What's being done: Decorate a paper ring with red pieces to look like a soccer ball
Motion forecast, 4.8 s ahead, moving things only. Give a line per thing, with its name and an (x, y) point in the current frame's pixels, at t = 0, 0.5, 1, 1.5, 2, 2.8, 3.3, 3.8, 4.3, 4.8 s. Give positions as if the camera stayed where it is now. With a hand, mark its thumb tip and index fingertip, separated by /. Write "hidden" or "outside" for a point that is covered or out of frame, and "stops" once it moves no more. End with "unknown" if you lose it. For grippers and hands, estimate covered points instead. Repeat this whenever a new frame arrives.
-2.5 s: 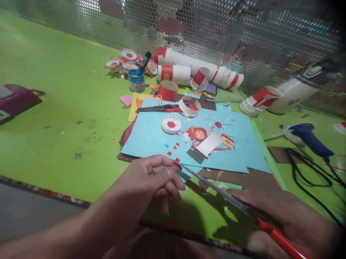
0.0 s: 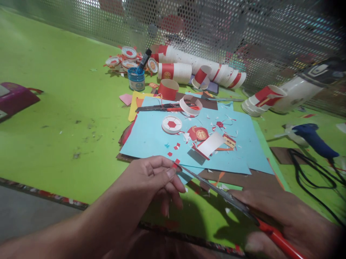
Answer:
scissors with red and yellow handles: (250, 214) (247, 211) (252, 211) (265, 232) (254, 226) (268, 149) (256, 143) (248, 140) (251, 143) (255, 150)
red paper strip: (176, 163) (175, 164) (167, 170) (169, 161) (173, 163) (139, 108) hidden hidden hidden hidden
left hand: (181, 169)/(179, 177) (181, 169)/(179, 175) (175, 173)/(173, 175) (173, 167)/(173, 165) (180, 169)/(174, 171) (140, 114)/(140, 111) (151, 96)/(150, 98) (145, 95)/(149, 94) (162, 114)/(162, 115) (171, 116)/(168, 114)
right hand: (245, 249)/(228, 223) (242, 243)/(221, 208) (236, 228)/(224, 200) (245, 235)/(224, 199) (241, 244)/(214, 194) (250, 147)/(247, 140) (247, 139)/(242, 132) (242, 138)/(241, 129) (246, 140)/(248, 131) (244, 144)/(250, 133)

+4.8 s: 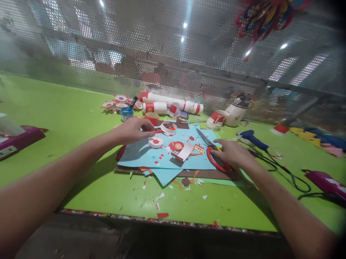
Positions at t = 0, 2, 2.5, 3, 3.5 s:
blue hot glue gun: (251, 138) (250, 135) (244, 135) (234, 136) (213, 136)
round paper cup base with soccer ball pattern: (156, 142) (156, 142) (156, 136) (164, 139) (165, 139)
left hand: (154, 135)/(153, 135) (160, 148)/(162, 129) (160, 142)/(161, 121) (165, 148)/(172, 121) (166, 146)/(172, 122)
right hand: (211, 150)/(214, 142) (251, 136)/(251, 136) unknown

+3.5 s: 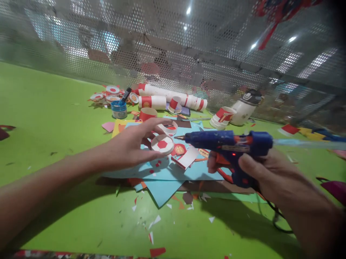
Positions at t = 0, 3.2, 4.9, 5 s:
blue hot glue gun: (232, 147) (218, 166) (259, 146) (267, 131)
round paper cup base with soccer ball pattern: (162, 145) (176, 174) stops
left hand: (164, 154)/(172, 122) (178, 184)/(182, 157) stops
right hand: (233, 158)/(217, 167) (218, 175)/(230, 189) (250, 152)/(244, 162) (250, 136)/(249, 135)

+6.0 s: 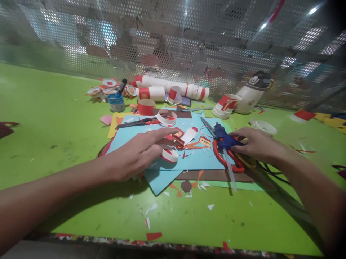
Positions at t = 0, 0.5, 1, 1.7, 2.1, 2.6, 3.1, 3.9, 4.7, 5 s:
blue hot glue gun: (224, 138) (219, 132) stops
round paper cup base with soccer ball pattern: (169, 154) (159, 159) (162, 160) (169, 163) (164, 147) (141, 112) (144, 118) hidden (161, 147) (161, 147)
small red paper piece: hidden hidden hidden hidden hidden hidden hidden (156, 153) (172, 140) (173, 144)
left hand: (165, 149)/(181, 132) (159, 140)/(172, 122) (162, 138)/(175, 122) (160, 161)/(186, 138) (160, 153)/(178, 119) (148, 123)/(154, 103) (149, 129)/(155, 113) unknown
right hand: (231, 144)/(227, 138) (234, 135)/(229, 121) (165, 186)/(170, 145) (174, 179)/(163, 151) (183, 165)/(174, 128) (164, 158)/(163, 166) (155, 162)/(157, 168) (164, 154)/(157, 160) (180, 146)/(174, 149) (178, 147)/(174, 150)

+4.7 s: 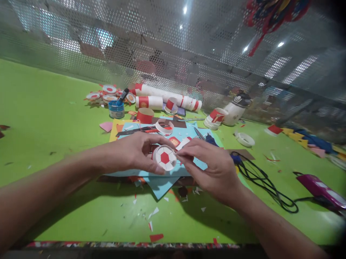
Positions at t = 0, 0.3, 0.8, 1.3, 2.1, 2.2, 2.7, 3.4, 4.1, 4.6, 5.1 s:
round paper cup base with soccer ball pattern: (165, 158) (165, 157) (165, 160) (167, 163) (166, 164) (166, 164) (168, 163) (169, 166) stops
small red paper piece: (176, 152) (175, 155) (177, 159) (176, 162) (174, 165) (174, 165) (176, 163) stops
left hand: (168, 173)/(176, 152) (170, 172)/(175, 151) (166, 170)/(178, 145) (168, 177)/(179, 146) (168, 179)/(181, 147) (168, 179)/(182, 147) (167, 178)/(180, 140) (171, 183)/(181, 150) (172, 182)/(181, 149) (174, 185)/(182, 149) (176, 185)/(182, 148)
right hand: (182, 157)/(177, 160) (180, 157)/(176, 160) (188, 165)/(177, 164) (184, 169)/(177, 166) (183, 171)/(176, 168) (183, 171)/(177, 168) (191, 164)/(184, 164) (187, 170)/(176, 168) (185, 166)/(178, 169) (185, 167)/(179, 171) (182, 167)/(179, 170)

